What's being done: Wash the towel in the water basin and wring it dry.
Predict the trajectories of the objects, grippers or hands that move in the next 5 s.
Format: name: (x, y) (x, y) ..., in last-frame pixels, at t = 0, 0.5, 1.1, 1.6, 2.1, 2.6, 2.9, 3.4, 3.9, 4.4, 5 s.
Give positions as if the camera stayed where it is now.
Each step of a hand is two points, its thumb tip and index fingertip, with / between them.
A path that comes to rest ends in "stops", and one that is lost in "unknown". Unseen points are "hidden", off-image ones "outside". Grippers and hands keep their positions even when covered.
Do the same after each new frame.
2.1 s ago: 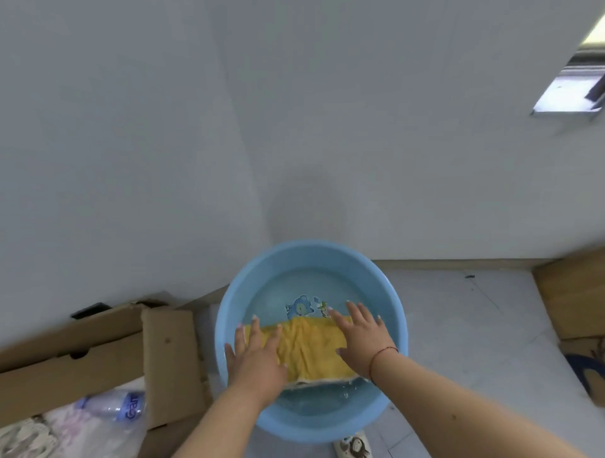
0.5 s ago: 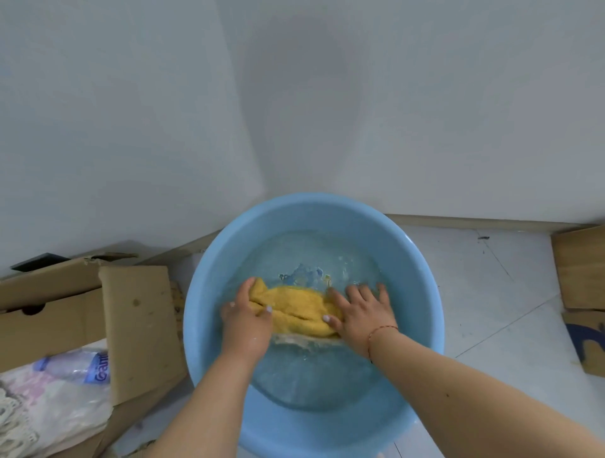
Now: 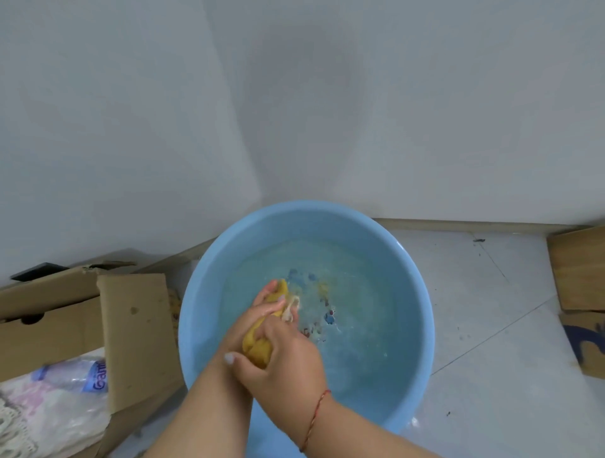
yellow towel with white trim: (268, 326) (295, 327) (304, 322) (312, 312) (312, 313) (310, 321) (313, 335) (337, 320) (311, 318) (307, 326) (318, 300)
right hand: (227, 351)/(257, 356) (309, 288)/(321, 300) (325, 323)/(311, 314) (313, 337)/(295, 320) unknown

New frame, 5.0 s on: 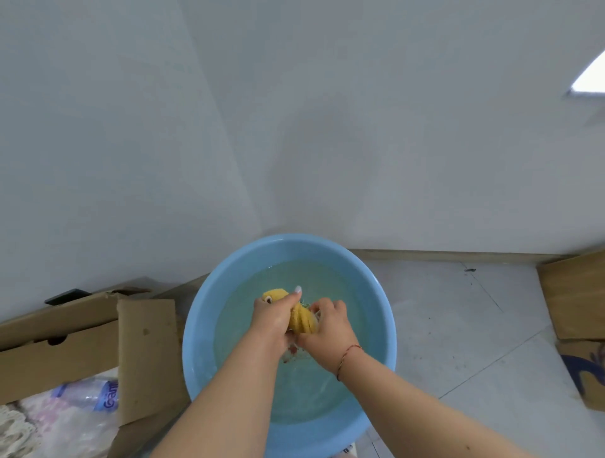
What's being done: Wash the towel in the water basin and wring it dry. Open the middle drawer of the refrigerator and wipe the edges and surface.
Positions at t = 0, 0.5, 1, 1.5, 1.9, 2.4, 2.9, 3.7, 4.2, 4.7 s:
yellow towel with white trim: (296, 314) (298, 298) (381, 294) outside outside hidden hidden hidden hidden hidden
left hand: (305, 287)/(292, 297) (283, 303)/(285, 279) (387, 320)/(392, 283) outside outside unknown
right hand: (294, 331)/(308, 314) (362, 264)/(349, 265) (440, 314)/(390, 261) outside/(586, 413) outside unknown

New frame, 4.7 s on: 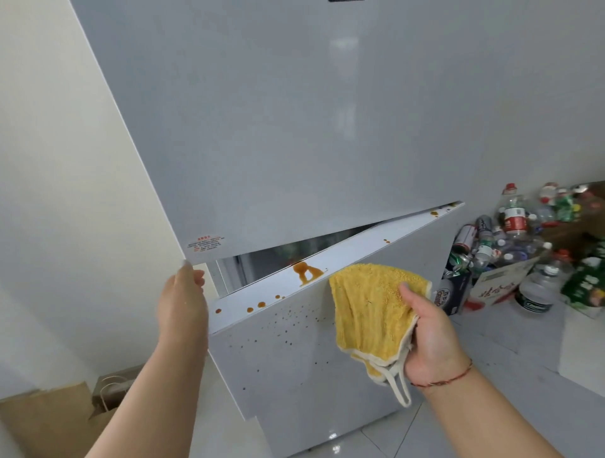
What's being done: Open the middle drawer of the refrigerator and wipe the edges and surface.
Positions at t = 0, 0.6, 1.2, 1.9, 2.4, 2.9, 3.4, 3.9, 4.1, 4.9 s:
yellow towel with white trim: (375, 314) (510, 217) (463, 205) (418, 246) (340, 323) (454, 204) (397, 268) (338, 344) (371, 297) (310, 349)
white middle refrigerator door: (326, 326) (356, 331) (382, 336) (377, 341) (397, 322) (381, 341) (398, 353) (423, 343) stops
left hand: (181, 265)/(206, 274) (213, 295)/(234, 318) (297, 273)/(311, 332) (261, 274)/(305, 329) (243, 271)/(282, 317) (245, 277)/(286, 323) (237, 281)/(283, 319) (170, 318)/(228, 312) (182, 314)/(230, 309) (163, 311)/(224, 309)
right hand: (397, 283)/(372, 287) (525, 194)/(514, 196) (457, 208)/(460, 224) (392, 265)/(388, 271) (300, 351)/(300, 360) (459, 189)/(442, 192) (371, 298)/(350, 291) (299, 392)/(339, 393) (339, 307)/(373, 317) (272, 407)/(260, 391)

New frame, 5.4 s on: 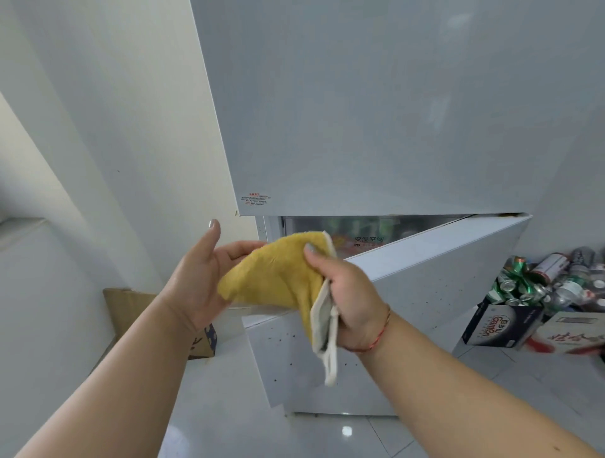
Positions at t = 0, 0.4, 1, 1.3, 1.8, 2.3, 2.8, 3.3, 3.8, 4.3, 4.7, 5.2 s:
yellow towel with white trim: (284, 277) (329, 248) (352, 255) (382, 247) (288, 288) (256, 347) (376, 287) (436, 223) (494, 224) (533, 183) (509, 216) (497, 224)
white middle refrigerator door: (392, 300) (392, 300) (393, 314) (401, 307) (399, 320) (399, 320) (399, 320) (386, 291) (376, 277) (376, 268) (367, 266) (362, 259)
left hand: (222, 220)/(270, 251) (291, 233)/(293, 237) (330, 233)/(325, 261) (322, 221)/(333, 250) (245, 239)/(278, 264) (237, 215)/(275, 240) (355, 209)/(399, 242) (363, 244)/(339, 232) (350, 239)/(334, 225) (336, 231)/(327, 230) (330, 243)/(319, 225) (353, 241)/(343, 232)
right hand: (294, 252)/(273, 266) (355, 208)/(348, 209) (374, 267)/(355, 240) (403, 259)/(385, 240) (307, 310)/(291, 288) (288, 346)/(270, 334) (397, 290)/(378, 256) (454, 227)/(436, 214) (529, 242)/(504, 219) (547, 201)/(559, 181) (507, 238)/(522, 221) (496, 239)/(503, 229)

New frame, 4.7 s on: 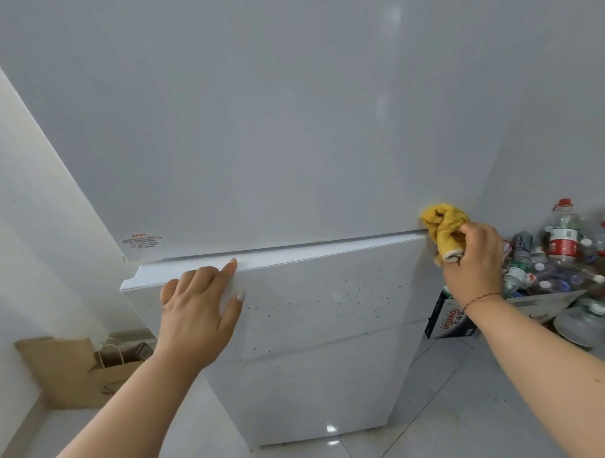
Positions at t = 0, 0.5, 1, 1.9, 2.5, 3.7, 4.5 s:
yellow towel with white trim: (444, 229) (433, 242) (350, 335) (435, 252) (376, 263) (171, 288) (212, 328)
white middle refrigerator door: (298, 302) (293, 291) stops
left hand: (239, 291)/(230, 264) (270, 282)/(260, 270) (325, 303)/(332, 311) (309, 280)/(323, 282) (164, 283)/(186, 283) (99, 279)/(152, 283) (143, 310)/(195, 330)
right hand: (445, 254)/(458, 234) (432, 259)/(439, 247) (374, 305)/(362, 296) (457, 239)/(464, 235) (370, 247)/(402, 255) (169, 296)/(156, 281) (215, 337)/(210, 337)

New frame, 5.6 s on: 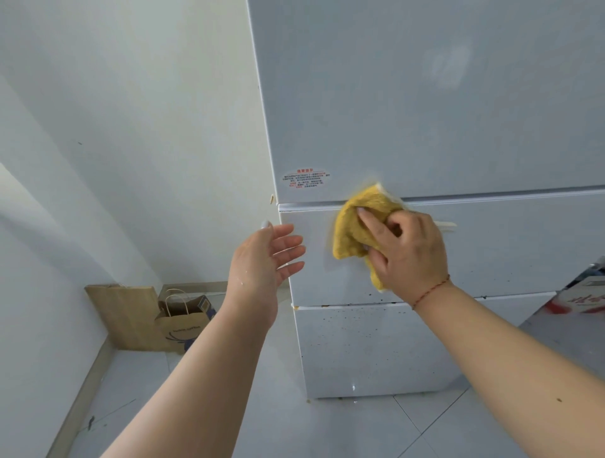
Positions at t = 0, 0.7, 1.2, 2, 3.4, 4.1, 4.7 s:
yellow towel with white trim: (367, 227) (356, 253) (328, 276) (409, 288) (461, 284) (603, 218) (511, 227)
left hand: (267, 225)/(292, 231) (312, 283)/(318, 247) (316, 291)/(319, 250) (383, 278)/(396, 244) (407, 278)/(412, 245) (405, 277)/(413, 244) (404, 274)/(411, 246)
right hand: (370, 237)/(363, 204) (351, 264)/(325, 256) (314, 298)/(302, 292) (445, 306)/(416, 295) (486, 275)/(461, 272) (587, 205)/outside (489, 233)/(525, 210)

